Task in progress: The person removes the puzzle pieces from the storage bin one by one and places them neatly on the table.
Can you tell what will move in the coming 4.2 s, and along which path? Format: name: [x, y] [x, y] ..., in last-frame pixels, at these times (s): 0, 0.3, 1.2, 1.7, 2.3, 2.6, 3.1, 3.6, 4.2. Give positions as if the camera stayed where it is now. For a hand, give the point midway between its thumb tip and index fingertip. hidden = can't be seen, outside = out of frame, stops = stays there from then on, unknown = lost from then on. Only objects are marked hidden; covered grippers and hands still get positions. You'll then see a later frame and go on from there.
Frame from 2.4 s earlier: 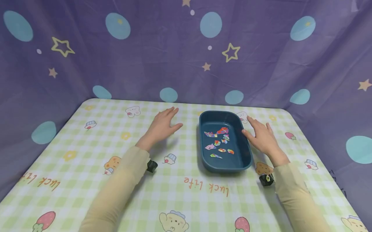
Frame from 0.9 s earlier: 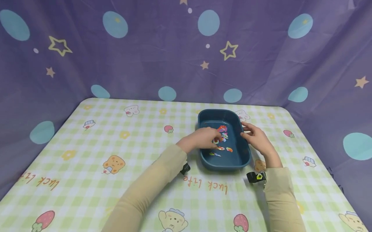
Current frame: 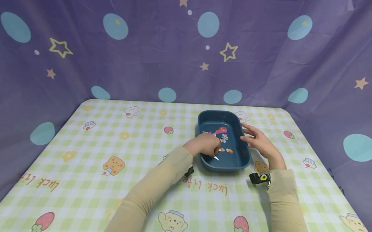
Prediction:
slim blue-green puzzle piece: [216, 158] [217, 157] [218, 157] [220, 149] [209, 134] [198, 129] [187, 128] [186, 131] [186, 131]
left hand: [209, 157] [209, 155] [210, 156] [214, 148] [203, 133] [193, 129] [182, 129] stops

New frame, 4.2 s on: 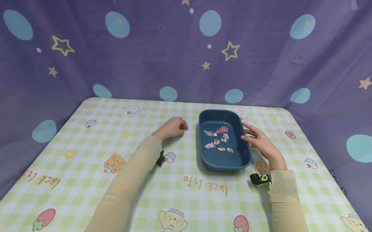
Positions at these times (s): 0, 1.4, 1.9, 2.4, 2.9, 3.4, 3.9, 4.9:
orange-red puzzle piece: [230, 150] [230, 150] [230, 150] [231, 152] [230, 154] [231, 150] [226, 143] [193, 125]
left hand: [182, 130] [224, 143] [228, 152] [226, 154] [225, 154] [226, 150] [223, 145] [190, 126]

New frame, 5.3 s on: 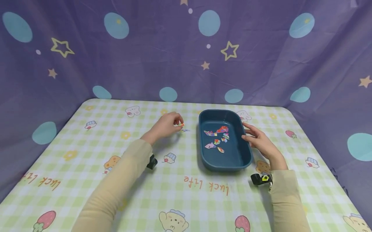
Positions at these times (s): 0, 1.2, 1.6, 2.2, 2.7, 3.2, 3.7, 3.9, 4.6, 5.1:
orange-red puzzle piece: [181, 125] [176, 130] stops
left hand: [179, 126] [173, 130] [172, 130] [174, 127] [193, 126] [213, 137] [219, 147] [217, 150] [215, 152] [217, 148]

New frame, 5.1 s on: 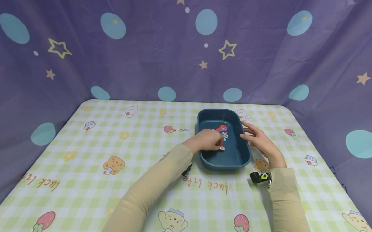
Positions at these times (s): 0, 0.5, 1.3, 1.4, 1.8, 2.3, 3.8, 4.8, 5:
white and orange puzzle piece: [222, 148] [223, 143] [212, 132] [209, 130] [195, 125] [176, 125] [166, 130] hidden hidden
left hand: [216, 147] [217, 142] [205, 131] [202, 130] [189, 126] [170, 125] [161, 130] [179, 128] [188, 128]

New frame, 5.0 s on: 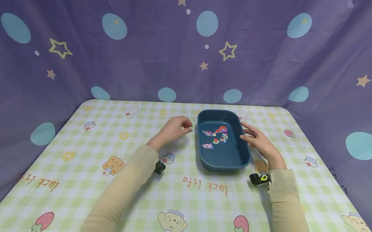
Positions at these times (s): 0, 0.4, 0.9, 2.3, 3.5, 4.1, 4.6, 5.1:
pink-lilac puzzle piece: [208, 146] [208, 146] hidden [214, 148] [212, 135] [198, 129] [184, 128] [170, 128]
left hand: [188, 129] [203, 133] [212, 145] [210, 146] [210, 135] [195, 129] [180, 127] [167, 127]

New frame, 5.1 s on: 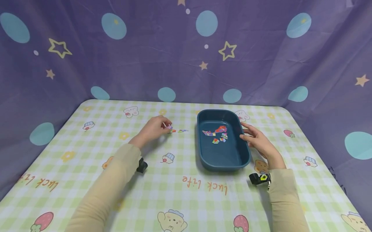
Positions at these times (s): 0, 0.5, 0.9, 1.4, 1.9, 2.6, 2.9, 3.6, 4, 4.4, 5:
pink-lilac puzzle piece: [170, 128] [161, 128] [158, 129] stops
left hand: [167, 127] [158, 127] [154, 128] [155, 129] [165, 123] [199, 125] [210, 131] [214, 140] [211, 143] [212, 142] [213, 140]

